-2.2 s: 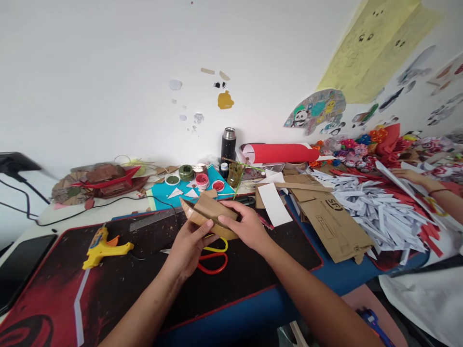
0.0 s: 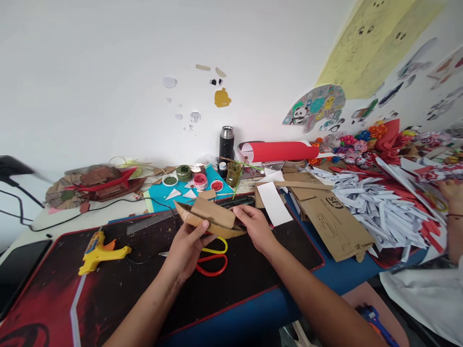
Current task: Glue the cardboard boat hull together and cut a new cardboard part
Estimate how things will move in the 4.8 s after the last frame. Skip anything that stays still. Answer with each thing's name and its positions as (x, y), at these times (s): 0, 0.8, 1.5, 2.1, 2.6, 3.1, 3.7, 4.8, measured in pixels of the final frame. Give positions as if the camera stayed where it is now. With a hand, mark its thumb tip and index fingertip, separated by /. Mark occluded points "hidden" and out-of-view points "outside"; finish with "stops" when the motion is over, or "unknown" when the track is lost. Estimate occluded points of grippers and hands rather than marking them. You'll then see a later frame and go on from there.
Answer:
creased cardboard rectangle: (214, 213) (215, 213) (215, 214) (217, 216) (217, 216) (218, 215) (219, 216) (227, 209)
right hand: (233, 207)/(228, 213) (232, 209)/(228, 214) (233, 207)/(228, 212) (225, 214)/(222, 214) (221, 220)/(219, 212) (221, 219)/(219, 211) (224, 217)/(220, 211) (231, 210)/(228, 203)

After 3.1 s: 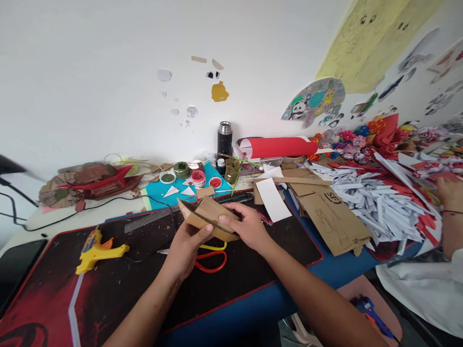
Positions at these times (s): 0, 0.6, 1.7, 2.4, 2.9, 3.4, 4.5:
cardboard boat hull: (207, 225) (208, 225) (200, 226) (178, 223) (173, 213) stops
creased cardboard rectangle: (216, 212) (217, 213) (225, 206) (235, 215) (213, 228) (206, 233) (205, 248)
left hand: (213, 223)/(210, 211) (214, 224)/(211, 212) (204, 224)/(202, 213) (176, 216)/(174, 202) (207, 224)/(208, 227) (197, 230)/(194, 241) (175, 234)/(182, 229)
right hand: (219, 216)/(217, 208) (222, 214)/(218, 208) (229, 206)/(226, 200) (247, 208)/(237, 206) (230, 219)/(214, 223) (217, 225)/(213, 227) (212, 241)/(212, 244)

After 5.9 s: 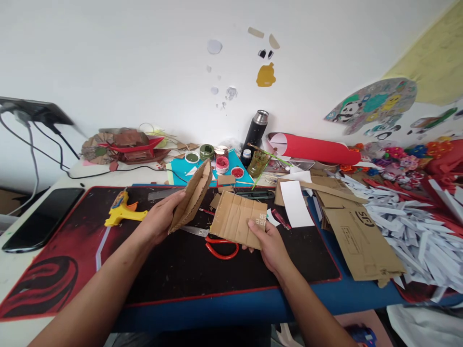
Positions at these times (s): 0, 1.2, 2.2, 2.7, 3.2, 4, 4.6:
cardboard boat hull: (192, 198) (192, 214) (212, 228) stops
creased cardboard rectangle: (239, 220) (246, 196) (217, 203) (219, 199) stops
left hand: (186, 192)/(191, 190) (203, 204)/(206, 199) (205, 206)/(212, 189) (208, 208)/(216, 192) (207, 217)/(217, 203) stops
right hand: (248, 219)/(246, 223) (254, 198)/(256, 207) (225, 198)/(223, 192) (226, 190)/(225, 190) (228, 190)/(226, 189) (227, 192)/(223, 184) (228, 192)/(223, 184)

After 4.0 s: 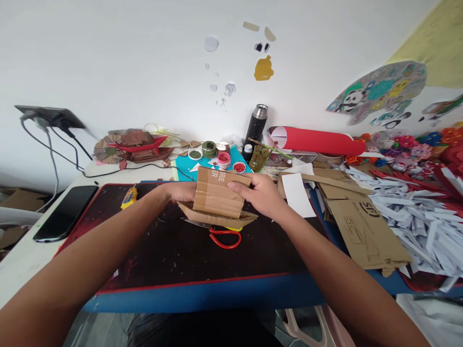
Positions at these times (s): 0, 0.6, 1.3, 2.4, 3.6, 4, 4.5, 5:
cardboard boat hull: (217, 218) (216, 218) (216, 217) (215, 219) (213, 220) (213, 220) (212, 219) (187, 174)
creased cardboard rectangle: (221, 192) (221, 193) (220, 192) (219, 194) (217, 198) (217, 198) (219, 192) (248, 200)
left hand: (211, 208)/(219, 200) (211, 207)/(220, 198) (212, 206)/(219, 200) (211, 208)/(220, 199) (209, 207)/(213, 197) (208, 209)/(211, 203) (208, 210)/(212, 206) (186, 176)/(186, 170)
right hand: (227, 184)/(223, 177) (228, 184)/(224, 177) (227, 183)/(223, 177) (227, 187)/(224, 185) (225, 192)/(221, 187) (224, 192)/(220, 188) (232, 182)/(230, 182) (264, 186)/(261, 191)

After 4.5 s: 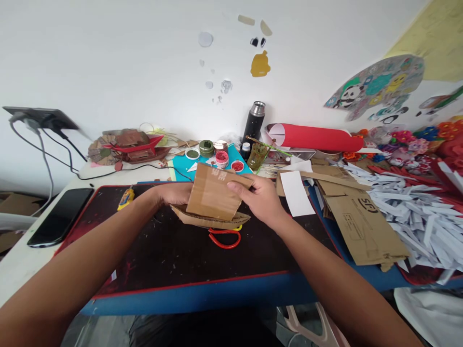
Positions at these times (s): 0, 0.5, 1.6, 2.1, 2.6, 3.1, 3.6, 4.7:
cardboard boat hull: (211, 220) (184, 174) (198, 163) stops
creased cardboard rectangle: (216, 192) (247, 199) (152, 187) (155, 192) (151, 189) (155, 182) (199, 187) (203, 190)
clear plastic ruler: hidden hidden (203, 182) (212, 187) (221, 193) (255, 183) (216, 181) (215, 183)
left hand: (206, 210)/(210, 205) (183, 176)/(183, 170) (141, 177)/(140, 177) (142, 182)/(145, 183) (140, 179)/(141, 180) (144, 172)/(149, 173) (181, 172)/(183, 173) (192, 181)/(195, 179)
right hand: (229, 181)/(228, 182) (263, 185)/(260, 190) (203, 189)/(204, 184) (204, 184)/(209, 181) (228, 190)/(236, 197) (269, 186)/(271, 200) (240, 172)/(244, 186) (232, 175)/(233, 191)

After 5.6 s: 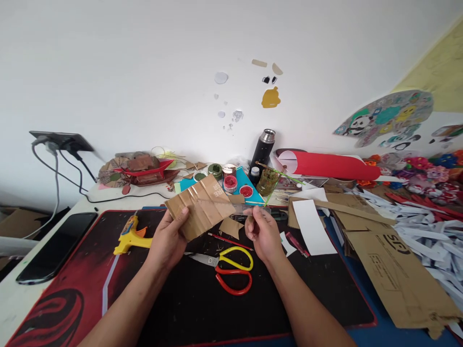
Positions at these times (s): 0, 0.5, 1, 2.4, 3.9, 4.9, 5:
creased cardboard rectangle: (200, 207) (222, 216) (229, 228) (216, 239) (216, 244) stops
clear plastic ruler: (224, 207) (233, 205) (235, 210) (232, 212) (234, 214) stops
left hand: (192, 206)/(187, 198) (217, 231)/(214, 210) (220, 249)/(225, 223) (208, 212)/(211, 210) (208, 214)/(209, 220) stops
right hand: (256, 205)/(245, 213) (257, 203)/(247, 213) (257, 204)/(256, 226) (252, 206)/(248, 218) (247, 211)/(246, 234) (243, 214)/(241, 233) (239, 216)/(236, 228)

